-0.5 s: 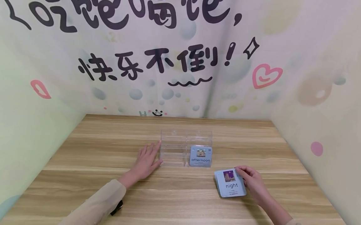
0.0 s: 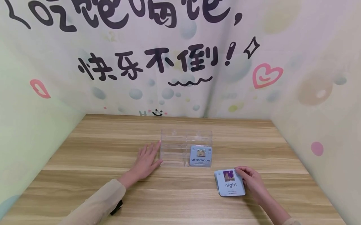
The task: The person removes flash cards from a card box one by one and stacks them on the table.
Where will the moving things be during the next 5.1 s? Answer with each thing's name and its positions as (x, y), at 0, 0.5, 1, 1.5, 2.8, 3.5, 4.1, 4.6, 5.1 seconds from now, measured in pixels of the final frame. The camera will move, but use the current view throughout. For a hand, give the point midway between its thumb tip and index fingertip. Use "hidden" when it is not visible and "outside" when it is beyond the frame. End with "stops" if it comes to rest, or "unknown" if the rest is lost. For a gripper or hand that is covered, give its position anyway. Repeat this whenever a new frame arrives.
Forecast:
right hand: (234, 168) (232, 168) (232, 169) (233, 169) (237, 168) (235, 162) (228, 162) (225, 162) (224, 160)

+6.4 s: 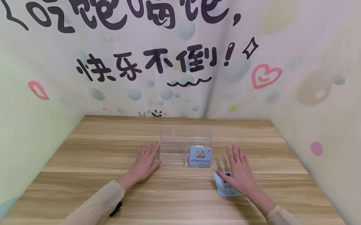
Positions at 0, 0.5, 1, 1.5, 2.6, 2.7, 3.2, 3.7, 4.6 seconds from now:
right hand: (221, 158) (219, 158) (215, 157) (213, 156) (211, 157) (211, 156) (210, 156) (211, 153) (209, 152)

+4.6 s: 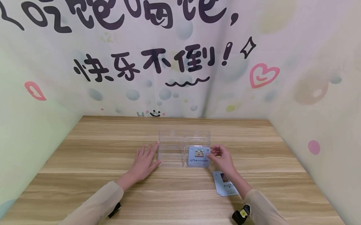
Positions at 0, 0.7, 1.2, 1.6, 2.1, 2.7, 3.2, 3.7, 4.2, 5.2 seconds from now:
blue "afternoon" flash card: (199, 156) (199, 157) (200, 156) (200, 155) (200, 154) (200, 152) (201, 156) (204, 160) (208, 165) (214, 171)
right hand: (208, 152) (208, 151) (208, 151) (209, 149) (210, 148) (210, 147) (211, 148) (212, 152) (217, 155) (221, 161)

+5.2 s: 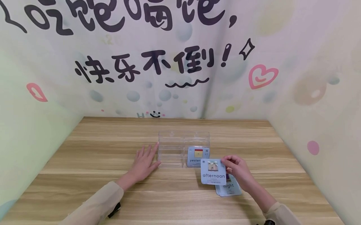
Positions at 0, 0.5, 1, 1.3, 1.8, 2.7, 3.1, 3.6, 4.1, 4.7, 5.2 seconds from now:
blue "afternoon" flash card: (213, 171) (217, 176) (220, 178) (223, 180) (224, 181) stops
right hand: (220, 161) (223, 164) (226, 167) (228, 168) (230, 169) (231, 171) (231, 172) (231, 173) (235, 172) (230, 168) (228, 168)

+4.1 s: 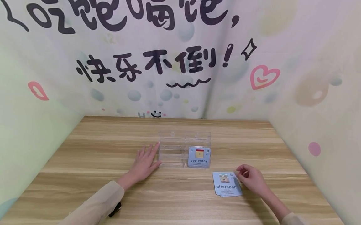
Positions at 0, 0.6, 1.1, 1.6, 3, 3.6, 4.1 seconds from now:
right hand: (236, 173) (231, 169) (229, 168) (225, 169) unknown

